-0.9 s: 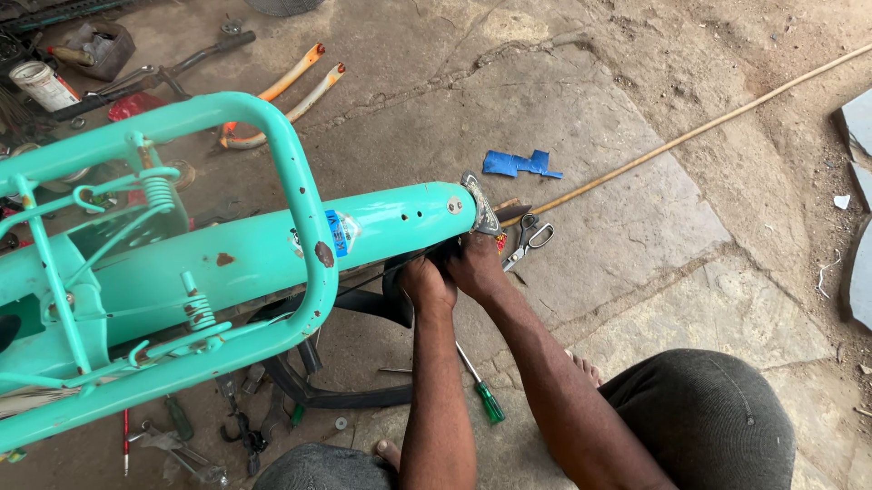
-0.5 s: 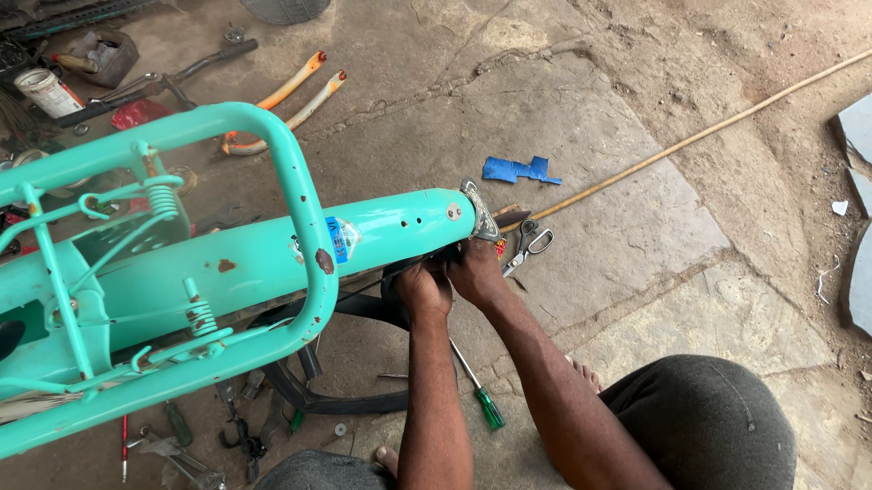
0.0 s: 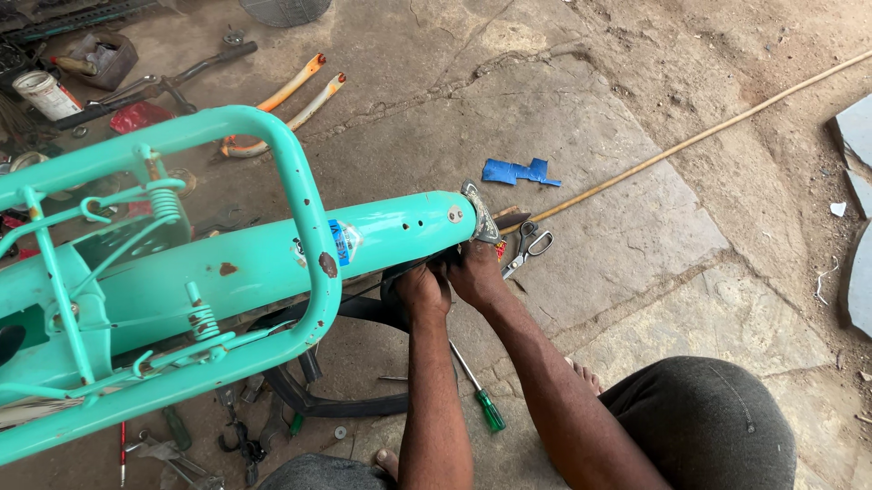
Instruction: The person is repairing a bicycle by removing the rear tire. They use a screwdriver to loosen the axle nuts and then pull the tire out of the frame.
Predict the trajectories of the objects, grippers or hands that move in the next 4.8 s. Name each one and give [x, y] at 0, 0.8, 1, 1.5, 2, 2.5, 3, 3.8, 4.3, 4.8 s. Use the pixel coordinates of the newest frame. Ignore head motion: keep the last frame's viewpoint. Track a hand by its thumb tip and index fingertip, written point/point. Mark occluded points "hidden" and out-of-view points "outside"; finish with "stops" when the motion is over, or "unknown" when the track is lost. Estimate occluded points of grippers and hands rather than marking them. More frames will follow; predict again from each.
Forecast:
turquoise bicycle: [228, 268] [233, 264] [231, 265] [228, 267] [212, 260] [212, 271] [237, 274] [245, 265] [247, 279] [265, 273]
black rubber inner tube: [341, 354] [335, 353] [337, 355] [342, 354] [367, 338] [364, 348] [358, 368] [350, 380] [372, 342] [366, 339]
left hand: [417, 245]/[422, 238] [420, 245]/[424, 243] [415, 244]/[421, 240] [420, 242]/[423, 234] [482, 307]/[486, 304] [449, 278]/[454, 276] [436, 262]/[433, 255] [471, 284]/[455, 252] [472, 275]/[465, 255] [471, 276]/[465, 257]
right hand: [448, 258]/[451, 234] [450, 257]/[451, 236] [449, 257]/[451, 237] [445, 253]/[451, 232] [443, 247]/[446, 226] [441, 249]/[446, 227] [441, 247]/[447, 223] [436, 241]/[433, 229] [451, 239]/[451, 222] [464, 248]/[463, 230]

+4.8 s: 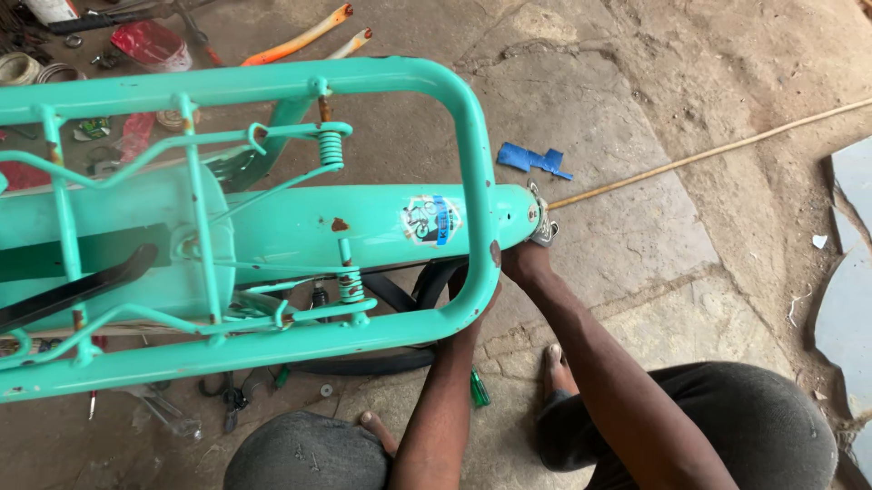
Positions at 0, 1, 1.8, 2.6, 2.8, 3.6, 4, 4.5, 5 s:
turquoise bicycle: [279, 229] [264, 210] [303, 227] [278, 233] [294, 225] [303, 222] [284, 211] [289, 227] [288, 199]
black rubber inner tube: [388, 313] [360, 353] [366, 349] [357, 358] [361, 352] [360, 351] [369, 346] stops
green-handled screwdriver: [477, 384] [477, 384] [477, 384] [477, 384] [477, 384] [477, 384] [477, 384] [463, 359] [540, 319]
left hand: [489, 266]/[487, 247] [508, 267]/[500, 241] [495, 260]/[480, 244] [503, 265]/[492, 244] [516, 266]/[507, 251] [510, 268]/[501, 254] [487, 248]/[479, 236] [479, 228]/[476, 212] [477, 218]/[497, 209]
right hand: [488, 238]/[488, 220] [500, 255]/[502, 230] [496, 236]/[491, 222] [484, 251]/[498, 233] [490, 250]/[501, 239] [498, 257]/[504, 244] [494, 278]/[505, 258] [533, 247]/[523, 230] [539, 314]/[547, 297]

